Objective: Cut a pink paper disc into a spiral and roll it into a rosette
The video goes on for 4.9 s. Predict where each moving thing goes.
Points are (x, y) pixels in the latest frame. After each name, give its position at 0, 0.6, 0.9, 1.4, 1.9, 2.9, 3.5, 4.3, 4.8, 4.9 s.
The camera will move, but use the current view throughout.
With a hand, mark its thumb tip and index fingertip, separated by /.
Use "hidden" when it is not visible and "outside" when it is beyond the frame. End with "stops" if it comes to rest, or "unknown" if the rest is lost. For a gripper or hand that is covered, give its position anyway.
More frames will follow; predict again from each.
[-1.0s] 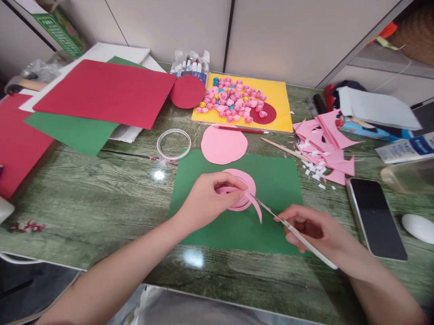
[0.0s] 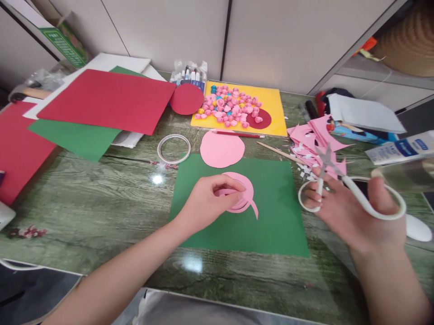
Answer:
white-handled scissors: (337, 171) (286, 189) (292, 198) stops
pink paper spiral: (239, 194) (237, 194) (238, 199) (244, 243) hidden hidden hidden hidden hidden hidden
left hand: (242, 196)/(243, 194) (238, 183)/(236, 181) (241, 188)/(237, 183) (294, 187)/(281, 143) unknown
right hand: (372, 178)/(310, 169) (288, 198)/(286, 181) (282, 203)/(272, 193) (290, 194)/(278, 203) unknown

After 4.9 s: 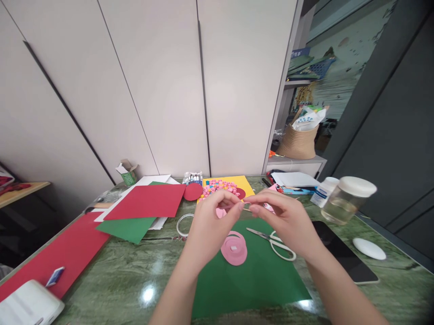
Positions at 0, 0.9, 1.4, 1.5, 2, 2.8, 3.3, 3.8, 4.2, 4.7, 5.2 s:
left hand: (242, 202)/(242, 209) (243, 205)/(243, 210) (244, 207)/(245, 212) (245, 207)/(245, 213) (245, 209)/(246, 214) (245, 208)/(245, 213) (243, 207)/(245, 212) (244, 208)/(245, 214) (246, 211)/(248, 217) (248, 212)/(254, 217) (248, 215)/(259, 219)
right hand: (250, 206)/(243, 205) (249, 207)/(245, 206) (253, 205)/(245, 204) (253, 205)/(245, 205) (254, 205)/(247, 206) (254, 206)/(248, 205) (253, 208)/(248, 206) (253, 208)/(250, 207) (252, 210)/(252, 211) (253, 210)/(256, 211) (253, 215)/(261, 217)

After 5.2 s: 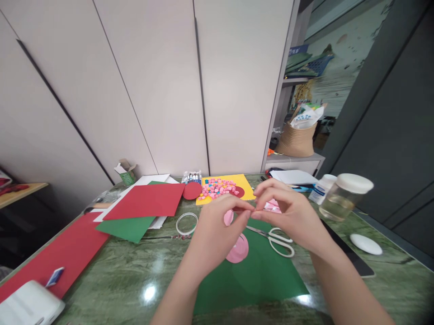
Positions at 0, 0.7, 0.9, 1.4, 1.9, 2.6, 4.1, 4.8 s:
left hand: (246, 213)/(256, 217) (250, 227)/(269, 225) (257, 228)/(269, 226) (260, 229)/(274, 221) (267, 225)/(276, 223) (250, 204)/(256, 204) (250, 205)/(246, 193) (256, 213)/(253, 204)
right hand: (251, 212)/(259, 214) (253, 222)/(268, 218) (255, 222)/(272, 216) (259, 218)/(274, 215) (269, 214)/(281, 219) (262, 211)/(284, 218) (257, 200)/(253, 202) (258, 210)/(254, 213)

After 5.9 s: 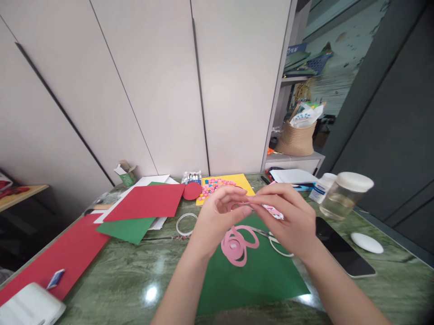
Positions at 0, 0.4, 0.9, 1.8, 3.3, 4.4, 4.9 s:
left hand: (253, 209)/(246, 196) (256, 211)/(252, 202) (257, 217)/(255, 212) (251, 209)/(243, 193) (246, 203)/(238, 190) (257, 219)/(255, 205) (253, 212)/(244, 194)
right hand: (257, 201)/(249, 202) (255, 204)/(255, 210) (255, 211)/(258, 219) (253, 203)/(248, 204) (251, 203)/(235, 198) (252, 210)/(260, 219) (254, 208)/(246, 209)

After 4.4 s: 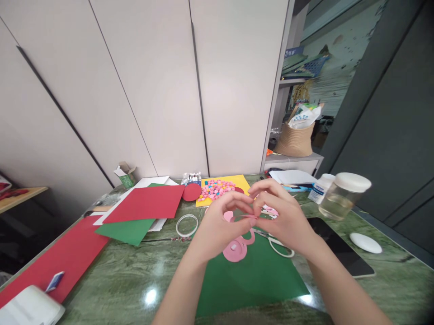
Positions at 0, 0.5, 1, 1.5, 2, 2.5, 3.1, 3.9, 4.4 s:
left hand: (255, 220)/(254, 205) (252, 213)/(243, 195) (253, 212)/(243, 194) (258, 219)/(252, 201) (254, 214)/(248, 200) (250, 207)/(243, 195) (257, 216)/(253, 202) (252, 209)/(244, 196) (247, 205)/(240, 192)
right hand: (251, 210)/(259, 219) (252, 209)/(245, 210) (252, 205)/(243, 205) (252, 209)/(259, 217) (252, 209)/(254, 214) (251, 207)/(239, 202) (252, 206)/(259, 214) (252, 208)/(250, 211) (250, 203)/(236, 199)

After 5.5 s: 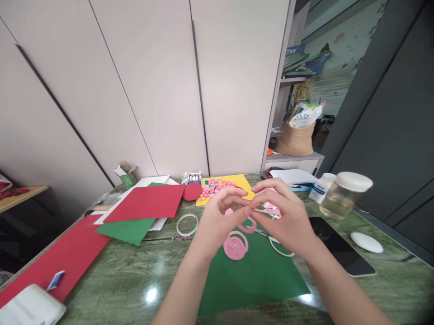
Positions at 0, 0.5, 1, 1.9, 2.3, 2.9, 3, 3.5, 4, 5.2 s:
left hand: (253, 208)/(247, 196) (247, 203)/(241, 193) (252, 210)/(246, 195) (254, 213)/(244, 194) (252, 210)/(242, 190) (257, 216)/(250, 196) (258, 215)/(250, 196) (252, 209)/(244, 195) (249, 204)/(241, 191) (254, 211)/(244, 195)
right hand: (251, 204)/(252, 209) (250, 203)/(234, 198) (252, 203)/(254, 210) (252, 209)/(250, 211) (253, 204)/(243, 204) (254, 206)/(259, 215) (254, 206)/(259, 214) (253, 208)/(249, 209) (252, 203)/(243, 203) (253, 209)/(243, 206)

